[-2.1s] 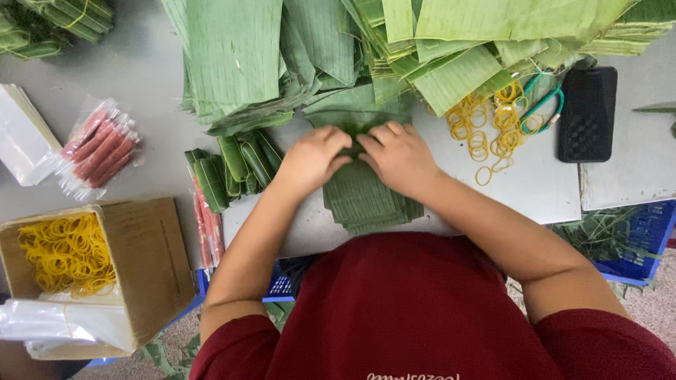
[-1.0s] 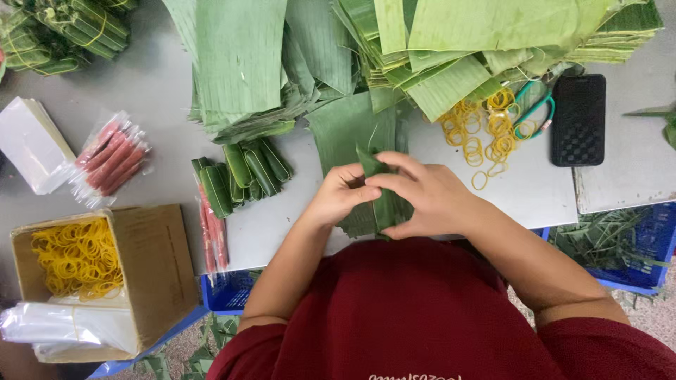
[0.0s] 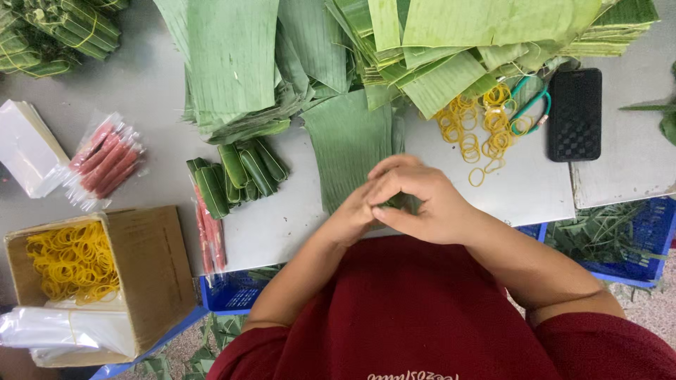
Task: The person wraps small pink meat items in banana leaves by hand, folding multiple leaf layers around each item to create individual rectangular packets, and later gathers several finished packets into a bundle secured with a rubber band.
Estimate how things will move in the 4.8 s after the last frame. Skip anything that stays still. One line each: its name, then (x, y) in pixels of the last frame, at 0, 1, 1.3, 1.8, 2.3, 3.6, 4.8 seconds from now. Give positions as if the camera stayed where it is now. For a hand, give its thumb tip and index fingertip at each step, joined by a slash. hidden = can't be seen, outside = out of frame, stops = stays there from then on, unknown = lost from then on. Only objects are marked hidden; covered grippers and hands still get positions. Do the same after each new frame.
folded banana leaf packet: (395, 201) (401, 203) (376, 201) (370, 190) (348, 171) (373, 215) (203, 191)
yellow rubber band: hidden hidden hidden (391, 171) (357, 189) (359, 218) hidden
pale green banana leaf piece: (494, 21) (494, 21) (494, 21) (494, 21) (494, 21) (494, 21) (426, 52)
left hand: (366, 211)/(399, 178) (412, 227)/(398, 166) (393, 234)/(372, 164) (364, 225)/(376, 160) (368, 203)/(330, 137) (382, 262)/(366, 174) (369, 106)/(386, 91)
right hand: (380, 212)/(378, 201) (408, 174)/(397, 174) (505, 87)/(518, 85) (397, 184)/(403, 179) (382, 231)/(384, 229) (390, 196)/(367, 189) (420, 181)/(393, 171)

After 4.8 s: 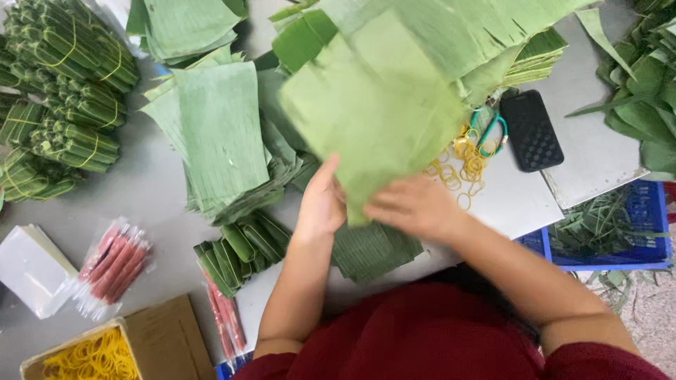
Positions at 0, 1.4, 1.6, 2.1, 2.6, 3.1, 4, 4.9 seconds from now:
pink meat stick in plastic: hidden hidden hidden hidden hidden (212, 313) (315, 282) (331, 245)
pale green banana leaf piece: (370, 111) (432, 79) (343, 157) (453, 48) (405, 90) stops
light green banana leaf strips: hidden (305, 177) (316, 178) (180, 231) (383, 228) (367, 277) (340, 201) (341, 209)
left hand: (337, 160)/(350, 145) (302, 181)/(321, 166) (337, 180)/(342, 167) (181, 229)/(187, 218) (384, 259)/(389, 244) (374, 245)/(379, 239) (317, 272)/(314, 266) (318, 247)/(324, 239)
right hand: (396, 214)/(369, 210) (424, 180)/(416, 183) (373, 220)/(372, 200) (475, 78)/(477, 69) (377, 222)/(369, 194) (367, 250)/(358, 225) (358, 241)/(336, 233) (360, 238)/(357, 237)

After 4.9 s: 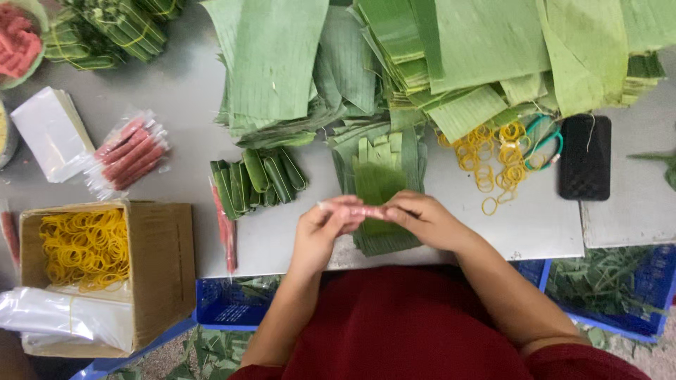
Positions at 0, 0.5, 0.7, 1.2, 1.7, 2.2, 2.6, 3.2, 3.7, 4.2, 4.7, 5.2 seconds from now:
dark green banana leaf wrapper: (380, 185) (380, 185) (380, 185) (380, 185) (380, 185) (380, 185) (382, 179) (385, 179) (386, 164) (383, 153) (402, 212) (420, 231)
pink meat stick in plastic: (365, 212) (384, 215) (381, 212) hidden hidden hidden hidden hidden hidden hidden hidden hidden
light green banana leaf strips: (380, 177) (380, 177) (381, 181) (380, 172) (381, 164) (383, 184) (383, 181) (386, 172) (391, 157) hidden hidden hidden
left hand: (344, 211)/(351, 205) (359, 212)/(349, 220) (364, 210)/(356, 214) (379, 211)/(377, 203) (377, 200)/(376, 188) (376, 251)/(389, 238) (387, 242)/(395, 221) (387, 205)/(384, 191) (384, 191)/(381, 179) (375, 169)/(373, 145) (395, 212)/(394, 192) (393, 248)/(391, 177)
right hand: (386, 215)/(382, 214) (407, 215)/(415, 232) (400, 212)/(418, 218) (398, 212)/(392, 200) (391, 201)/(388, 189) (400, 218)/(392, 205) (406, 241)/(395, 205) (400, 211)/(394, 193) (394, 190)/(391, 174) (387, 170)/(384, 148) (400, 195)/(385, 175) (407, 253)/(402, 194)

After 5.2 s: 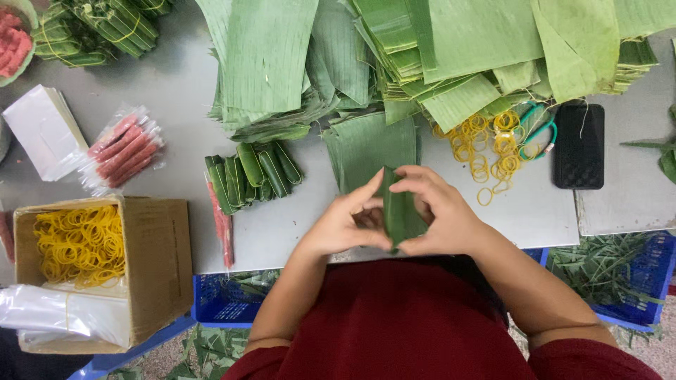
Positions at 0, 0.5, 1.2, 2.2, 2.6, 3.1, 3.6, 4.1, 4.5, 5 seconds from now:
dark green banana leaf wrapper: (401, 209) (395, 221) (407, 235) (394, 207) (408, 219) (376, 188) (380, 202) (385, 225) (255, 190) (238, 187)
yellow rubber band: hidden hidden hidden hidden (415, 185) (400, 196) (386, 207) (379, 226) (255, 190) hidden
pale green banana leaf piece: (576, 47) (576, 47) (576, 47) (576, 47) (576, 47) (576, 47) (576, 47) (576, 47) (576, 47) (315, 138)
left hand: (388, 241)/(384, 170) (398, 227)/(402, 190) (410, 267)/(404, 199) (402, 240)/(386, 175) (404, 259)/(399, 187) (362, 190)/(379, 163) (402, 231)/(365, 169) (387, 266)/(397, 187) (274, 223)/(238, 172) (351, 184)/(351, 157)
right hand: (402, 245)/(396, 187) (392, 240)/(389, 209) (412, 204)/(400, 203) (457, 147)/(459, 142) (427, 177)/(426, 193) (393, 224)/(398, 217) (411, 212)/(381, 185) (414, 201)/(399, 208) (498, 126)/(500, 104) (412, 211)/(389, 189)

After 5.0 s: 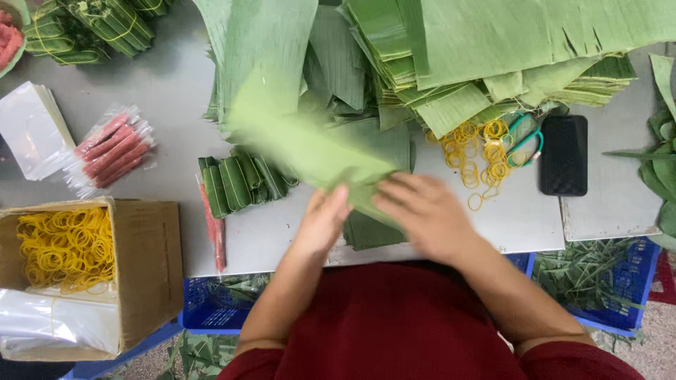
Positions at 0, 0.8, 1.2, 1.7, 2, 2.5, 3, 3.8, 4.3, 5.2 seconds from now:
pale green banana leaf piece: (312, 142) (356, 159) (240, 153) (356, 125) (349, 106) (354, 91) (376, 111) (414, 146) hidden hidden
large banana leaf sheet: (539, 34) (539, 34) (539, 34) (539, 34) (539, 34) (565, 20) (501, 78) (517, 43) stops
glossy green banana leaf strip: hidden hidden hidden hidden hidden hidden (362, 107) (383, 194) (379, 240) (371, 180)
left hand: (346, 188)/(345, 161) (364, 181)/(372, 170) (230, 158)/(234, 136) (355, 170)/(379, 132) (357, 131)/(368, 97) (358, 117)/(373, 92) (387, 105)/(398, 97) (395, 229)/(411, 207) (382, 211)/(391, 201) (214, 232)/(196, 243)
right hand: (406, 215)/(384, 193) (400, 210)/(397, 180) (477, 222)/(464, 235) (481, 127)/(472, 101) (427, 80)/(416, 66) (439, 84)/(422, 63) (471, 165)/(468, 92) (408, 199)/(384, 165) (387, 275)/(374, 244) (364, 219)/(353, 208)

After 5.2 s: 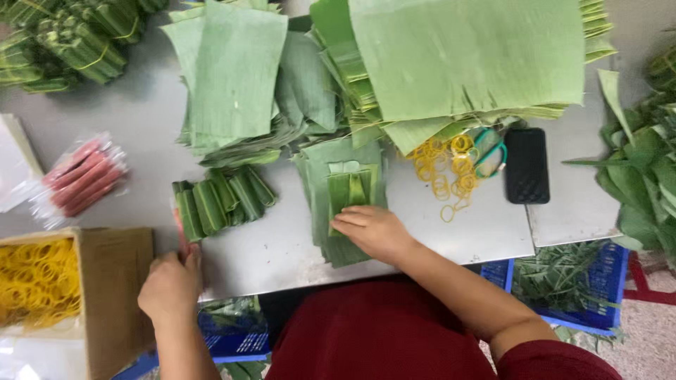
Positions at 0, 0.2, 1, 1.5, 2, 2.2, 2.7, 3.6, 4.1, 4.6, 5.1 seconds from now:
dark green banana leaf wrapper: (344, 195) (344, 195) (344, 195) (344, 195) (344, 195) (344, 195) (344, 195) (346, 183) (348, 180) (346, 169) (341, 161)
pink meat stick in plastic: (184, 241) (184, 242) (353, 202) (356, 211) (355, 201) hidden hidden hidden hidden hidden hidden
glossy green banana leaf strip: (351, 192) (349, 192) (355, 184) (355, 188) (349, 182) (349, 174) (351, 173) hidden hidden hidden hidden
left hand: (197, 250)/(178, 263) (197, 253)/(182, 263) (328, 206)/(339, 202) (340, 217)/(341, 199) (351, 212)/(349, 203) (351, 206)/(350, 199) (353, 205)/(350, 192) (357, 229)/(357, 221) (359, 215)/(355, 202) (353, 205)/(350, 193) (347, 191)/(343, 177)
right hand: (345, 230)/(333, 220) (347, 234)/(333, 222) (387, 194)/(375, 209) (369, 205)/(384, 209) (368, 211)/(366, 202) (363, 211)/(363, 200) (364, 204)/(358, 190) (374, 231)/(365, 208) (368, 221)/(364, 202) (363, 205)/(360, 191) (358, 190)/(355, 171)

